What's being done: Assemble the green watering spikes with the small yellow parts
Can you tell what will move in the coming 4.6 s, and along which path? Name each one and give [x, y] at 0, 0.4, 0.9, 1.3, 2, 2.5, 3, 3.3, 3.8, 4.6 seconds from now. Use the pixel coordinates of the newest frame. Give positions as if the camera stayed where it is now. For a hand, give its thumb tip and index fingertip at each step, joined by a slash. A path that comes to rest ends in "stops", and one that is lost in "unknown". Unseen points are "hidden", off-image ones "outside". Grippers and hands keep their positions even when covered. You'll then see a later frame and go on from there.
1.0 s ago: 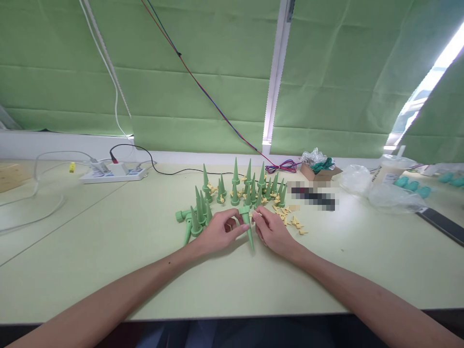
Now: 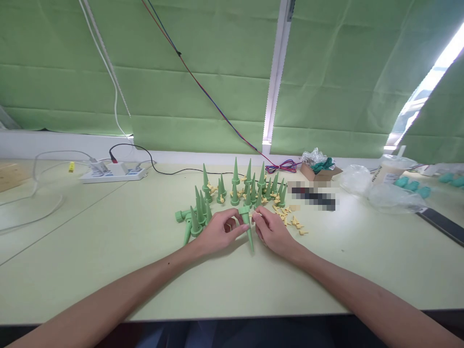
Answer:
left hand: [249, 226]/[239, 229] [249, 226]/[238, 229] [249, 226]/[238, 229] [249, 225]/[238, 228] [250, 229]/[236, 231] [245, 226]/[248, 228] [239, 218]/[240, 218] [243, 213]/[240, 235] [245, 215]/[242, 233] [247, 221]/[238, 231]
right hand: [254, 213]/[260, 226] [253, 213]/[260, 226] [253, 213]/[259, 226] [253, 213]/[260, 227] [255, 211]/[264, 237] [254, 213]/[263, 237] [255, 210]/[260, 231] stops

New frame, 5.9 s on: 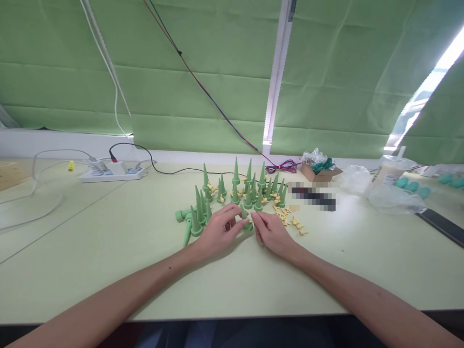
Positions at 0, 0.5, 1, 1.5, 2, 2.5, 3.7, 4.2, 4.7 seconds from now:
green watering spike: [246, 221] [246, 221] [244, 221] [245, 224] [246, 224] [246, 225] [247, 219] [248, 209] [242, 218]
left hand: [247, 219]/[242, 227] [236, 208]/[238, 222] [242, 212]/[239, 238] [246, 216]/[238, 234] [248, 219]/[242, 228] [248, 221]/[241, 226] [249, 224]/[242, 220] [244, 213]/[241, 227] [244, 209]/[242, 238]

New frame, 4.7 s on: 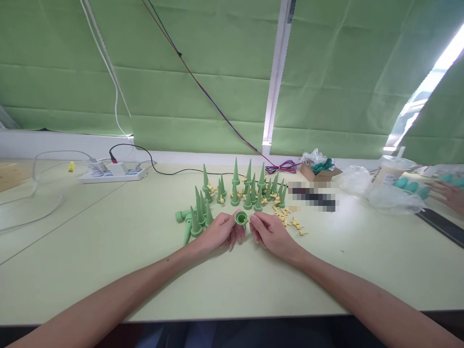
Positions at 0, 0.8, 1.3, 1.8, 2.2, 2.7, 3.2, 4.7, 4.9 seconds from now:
left hand: [244, 210]/[242, 238] [243, 211]/[243, 233] [243, 210]/[242, 227] [243, 212]/[239, 225] [244, 214]/[240, 225] [245, 217]/[238, 225] [246, 217]/[239, 224] [245, 216]/[241, 220] [244, 213]/[238, 228]
right hand: [251, 216]/[257, 236] [251, 217]/[251, 231] [250, 219]/[251, 229] [250, 219]/[250, 229] [250, 219]/[253, 230] [250, 218]/[254, 230] [250, 217]/[255, 230] [254, 210]/[258, 229] [254, 210]/[259, 229]

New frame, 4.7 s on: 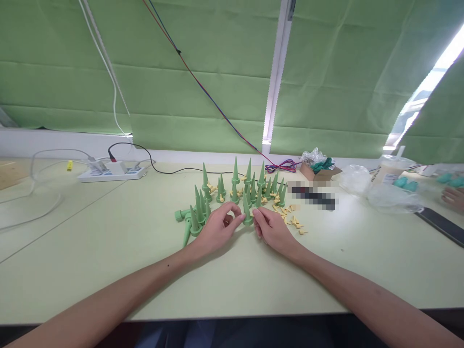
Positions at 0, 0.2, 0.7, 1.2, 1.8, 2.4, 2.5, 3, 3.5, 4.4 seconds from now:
small yellow valve: [254, 213] [253, 213] [249, 221] [252, 218] stops
left hand: [245, 215]/[241, 220] [244, 212]/[238, 227] [240, 208]/[237, 239] [241, 210]/[241, 235] [243, 213]/[243, 234] [248, 222]/[243, 233] [249, 222]/[243, 234] [250, 225]/[239, 232] [249, 225]/[241, 229] [246, 221]/[236, 226]

